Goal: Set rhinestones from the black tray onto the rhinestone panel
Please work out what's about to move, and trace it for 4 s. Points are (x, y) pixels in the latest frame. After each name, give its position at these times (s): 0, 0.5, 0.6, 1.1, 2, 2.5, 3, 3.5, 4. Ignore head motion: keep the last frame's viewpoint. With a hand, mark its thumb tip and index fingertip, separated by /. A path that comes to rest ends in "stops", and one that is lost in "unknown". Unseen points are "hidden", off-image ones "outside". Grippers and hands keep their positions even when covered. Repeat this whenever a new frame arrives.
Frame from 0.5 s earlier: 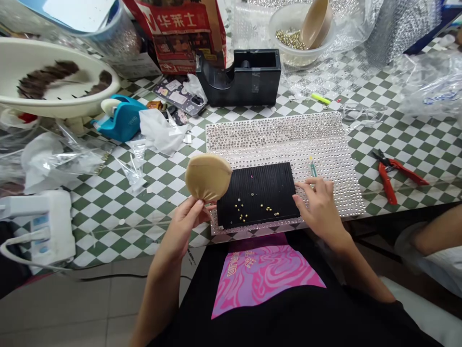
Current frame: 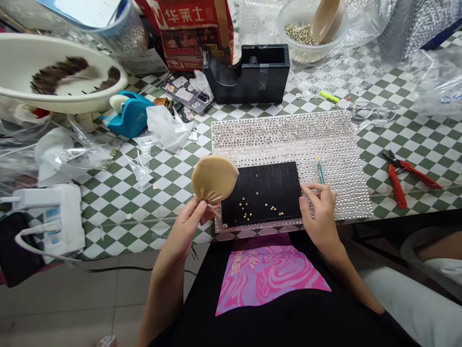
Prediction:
beige cloth-wrapped round pad: (214, 180) (202, 176) (201, 175) (212, 170) (199, 148) (174, 160) (180, 162) stops
black ridged tray: (261, 194) (261, 193) (263, 193) (268, 188) stops
clear-framed eyeglasses: (374, 115) (374, 115) (374, 115) (374, 115) (374, 115) (368, 113) (361, 158) (323, 196) (287, 194)
left hand: (209, 200)/(214, 201) (205, 197)/(214, 193) (205, 195)/(214, 191) (214, 192)/(220, 190) (193, 175)/(204, 182) (172, 175)/(176, 181) (243, 184)/(246, 170) (279, 196)/(280, 198) (259, 197)/(261, 197)
right hand: (301, 199)/(299, 185) (303, 198)/(299, 184) (306, 197)/(300, 183) (303, 192)/(303, 179) (319, 172)/(316, 156) (376, 105)/(376, 105) (327, 162)/(334, 148) (306, 216)/(319, 168) (330, 185)/(326, 175)

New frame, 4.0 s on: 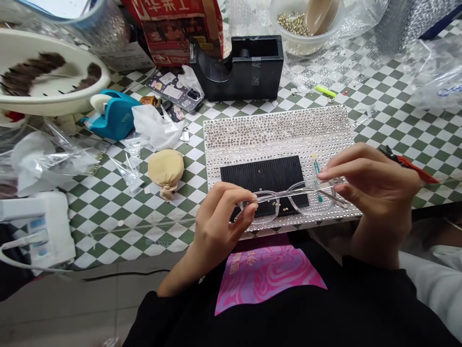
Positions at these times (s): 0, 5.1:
right hand: (328, 188)/(324, 179) (313, 173)/(318, 162)

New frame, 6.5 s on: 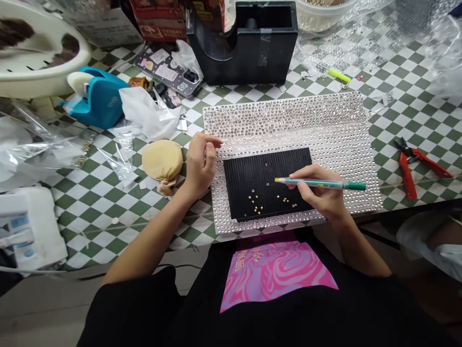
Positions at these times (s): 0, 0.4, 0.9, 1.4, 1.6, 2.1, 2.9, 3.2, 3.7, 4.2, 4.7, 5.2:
green rhinestone picker pen: (321, 183) (306, 185) (345, 149) (319, 128) (317, 130) (325, 128) (286, 186) (328, 143) (322, 126) (328, 127) (324, 192) (333, 197)
right hand: (294, 184)/(291, 179) (284, 186)/(279, 187) (308, 148)/(304, 149) (290, 131)/(294, 133) (289, 132)/(292, 135) (295, 128)/(296, 131) (267, 192)/(263, 194) (293, 148)/(289, 149) (296, 130)/(295, 132) (299, 130)/(299, 132) (299, 197)/(294, 198) (306, 200)/(301, 201)

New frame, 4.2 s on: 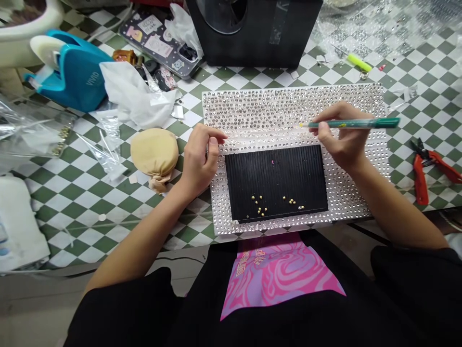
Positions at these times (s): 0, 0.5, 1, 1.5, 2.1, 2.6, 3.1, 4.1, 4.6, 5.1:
green rhinestone picker pen: (350, 123) (338, 196) (347, 202) (347, 202) (331, 202) (330, 202) (343, 187) (343, 128) (307, 189) (299, 193)
right hand: (314, 125)/(314, 127) (309, 200)/(303, 201) (315, 203)/(310, 205) (314, 203)/(307, 201) (302, 202)/(296, 200) (302, 203)/(295, 200) (311, 186)/(304, 182) (316, 127)/(313, 127) (282, 192)/(272, 191) (276, 198)/(269, 200)

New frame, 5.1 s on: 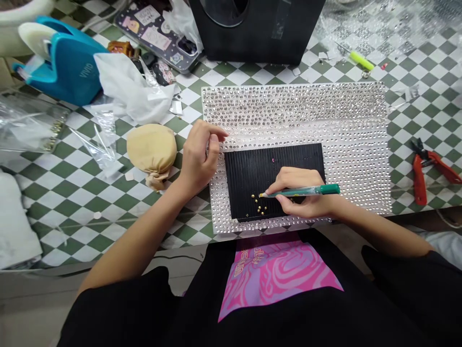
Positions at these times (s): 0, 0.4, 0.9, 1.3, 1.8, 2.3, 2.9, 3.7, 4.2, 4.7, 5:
green rhinestone picker pen: (300, 192) (298, 194) (371, 118) (356, 120) (388, 128) (359, 219) (389, 200) (364, 129) (366, 132) (353, 205) (347, 209)
right hand: (277, 196)/(270, 199) (274, 198)/(266, 199) (331, 122)/(324, 121) (325, 121)/(318, 122) (343, 128)/(336, 124) (328, 216)/(319, 211) (348, 188)/(342, 184) (333, 126)/(325, 125) (336, 128)/(326, 127) (319, 204)/(310, 207) (317, 208)/(307, 210)

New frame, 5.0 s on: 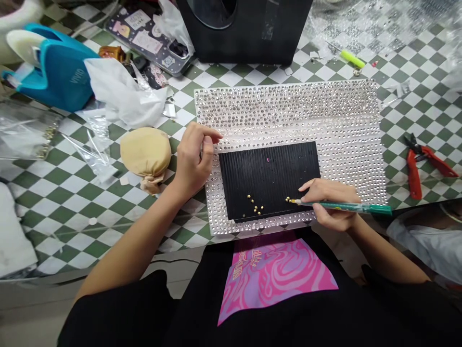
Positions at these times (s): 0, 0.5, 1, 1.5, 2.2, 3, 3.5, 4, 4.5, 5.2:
green rhinestone picker pen: (341, 206) (337, 201) (335, 212) (330, 209) (332, 192) (352, 189) (363, 126) (354, 129) (342, 168) (334, 185)
right hand: (312, 206)/(303, 208) (309, 200)/(299, 195) (305, 203)/(294, 199) (303, 207)/(294, 205) (306, 188)/(294, 179) (318, 187)/(307, 187) (334, 122)/(325, 120) (327, 128)/(318, 124) (313, 166)/(304, 162) (304, 188)/(294, 189)

